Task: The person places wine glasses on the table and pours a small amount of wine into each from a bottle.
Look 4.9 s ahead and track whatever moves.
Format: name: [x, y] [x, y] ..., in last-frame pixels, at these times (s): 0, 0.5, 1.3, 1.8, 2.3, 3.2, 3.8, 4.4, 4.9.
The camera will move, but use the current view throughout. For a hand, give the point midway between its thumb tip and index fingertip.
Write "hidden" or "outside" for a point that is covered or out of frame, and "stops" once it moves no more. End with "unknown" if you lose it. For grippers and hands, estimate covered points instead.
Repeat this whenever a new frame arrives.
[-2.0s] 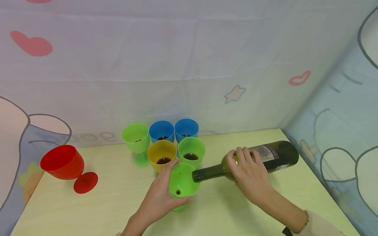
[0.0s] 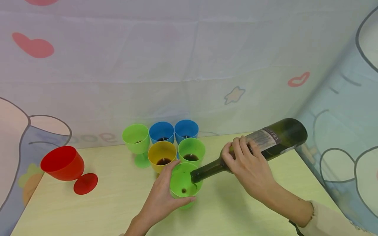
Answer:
green plastic goblet: [185, 184] [185, 184] [186, 184] [186, 184] [186, 184] [182, 187] [163, 187] [135, 181] [132, 170]
dark green wine bottle: [258, 147] [257, 146] [259, 144] [259, 144] [259, 145] [252, 162] [250, 167] stops
right hand: [230, 149] [229, 149] [230, 148] [229, 149] [230, 148] [231, 163] [236, 164] [242, 157] [242, 158]

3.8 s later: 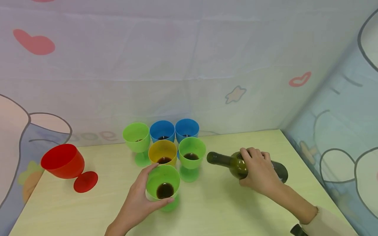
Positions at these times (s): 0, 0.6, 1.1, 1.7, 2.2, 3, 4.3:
green plastic goblet: [164, 186] [136, 180] [132, 168] [135, 164] stops
left hand: [166, 176] [138, 168] [133, 157] [136, 152] [121, 151] [63, 155] [63, 153]
right hand: [237, 164] [243, 157] stops

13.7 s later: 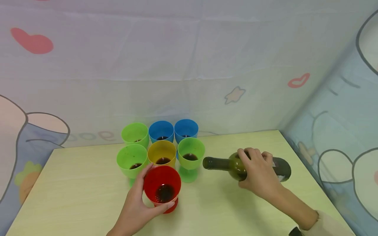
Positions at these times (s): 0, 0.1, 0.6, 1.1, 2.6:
red plastic goblet: hidden [158, 188] [128, 189] [98, 184] [108, 147]
dark green wine bottle: hidden [252, 167] [254, 163] [252, 159] [244, 140]

